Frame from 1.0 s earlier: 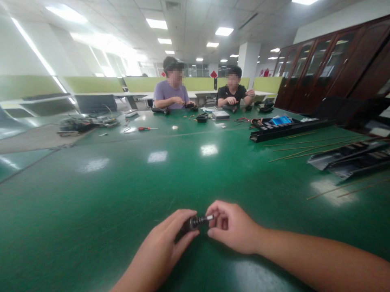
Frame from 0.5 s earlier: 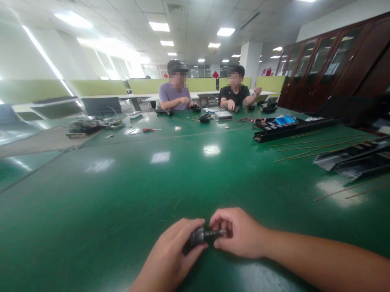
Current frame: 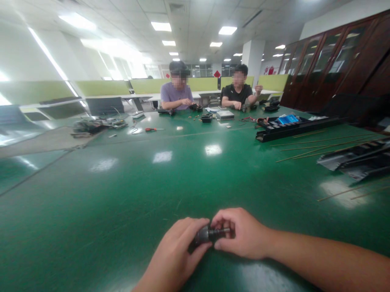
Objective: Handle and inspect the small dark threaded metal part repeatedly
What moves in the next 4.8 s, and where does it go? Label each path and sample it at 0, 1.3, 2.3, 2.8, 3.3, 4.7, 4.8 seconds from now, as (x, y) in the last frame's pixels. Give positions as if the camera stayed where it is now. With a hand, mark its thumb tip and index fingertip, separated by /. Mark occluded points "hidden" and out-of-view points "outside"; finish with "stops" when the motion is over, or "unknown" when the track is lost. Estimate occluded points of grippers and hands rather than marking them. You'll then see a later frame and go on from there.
right hand: (217, 250)/(212, 233) (219, 242)/(215, 234) stops

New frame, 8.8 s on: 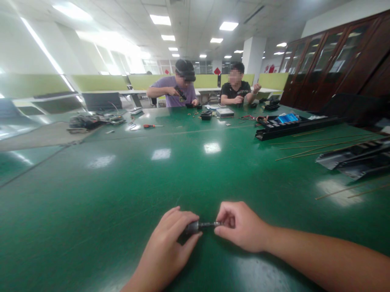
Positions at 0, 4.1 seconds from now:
right hand: (216, 232)/(220, 228) (211, 226)/(207, 235)

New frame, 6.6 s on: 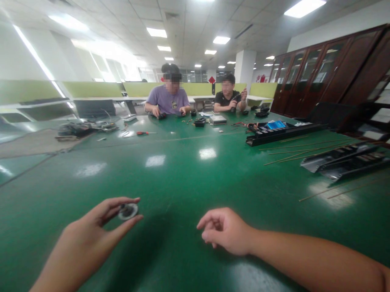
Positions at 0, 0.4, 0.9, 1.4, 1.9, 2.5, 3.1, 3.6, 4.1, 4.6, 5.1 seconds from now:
dark threaded metal shaft: (127, 212) (183, 233) (189, 238) (190, 240) (193, 241) (192, 241) (191, 242) (190, 241) (189, 241) (187, 239) (185, 237)
small dark coil spring: hidden (193, 226) (199, 235) (201, 237) (204, 239) (204, 239) (203, 238) (203, 238) (203, 237) (203, 235) (203, 233)
left hand: (141, 215)/(132, 201) (186, 242)/(190, 224) (187, 245)/(189, 233) (190, 248)/(193, 233) (191, 247)/(195, 237) (190, 246)/(195, 238) (189, 246)/(193, 239) (189, 245)/(193, 238) (187, 245)/(192, 237) (187, 243)/(191, 235) (185, 242)/(188, 233)
right hand: (200, 239)/(198, 231) (204, 246)/(198, 224) (205, 250)/(198, 231) (203, 252)/(198, 239) (205, 252)/(201, 242) (204, 248)/(202, 244) (204, 248)/(202, 244) (204, 248)/(203, 244) (204, 248)/(203, 242) (203, 243)/(205, 239) (203, 240)/(206, 237)

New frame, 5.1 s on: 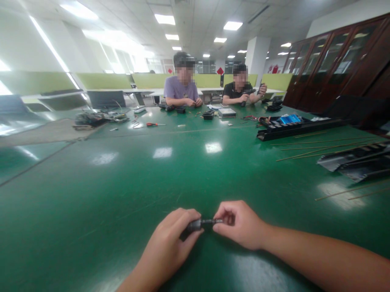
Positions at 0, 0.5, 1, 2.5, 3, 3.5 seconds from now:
right hand: (215, 229)/(217, 226) (215, 227)/(217, 225) (216, 226)/(218, 224) (214, 231)/(215, 226) (212, 234)/(213, 228) (209, 235)/(208, 228)

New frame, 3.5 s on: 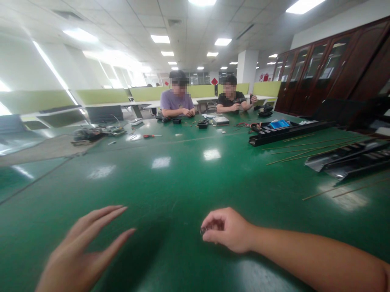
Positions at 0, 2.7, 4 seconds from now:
dark threaded metal shaft: hidden (101, 218) (195, 237)
left hand: (145, 234)/(143, 209) (124, 218)/(117, 211) (194, 242)/(200, 229)
right hand: (201, 241)/(201, 234) (197, 246)/(194, 237) (210, 245)/(201, 232)

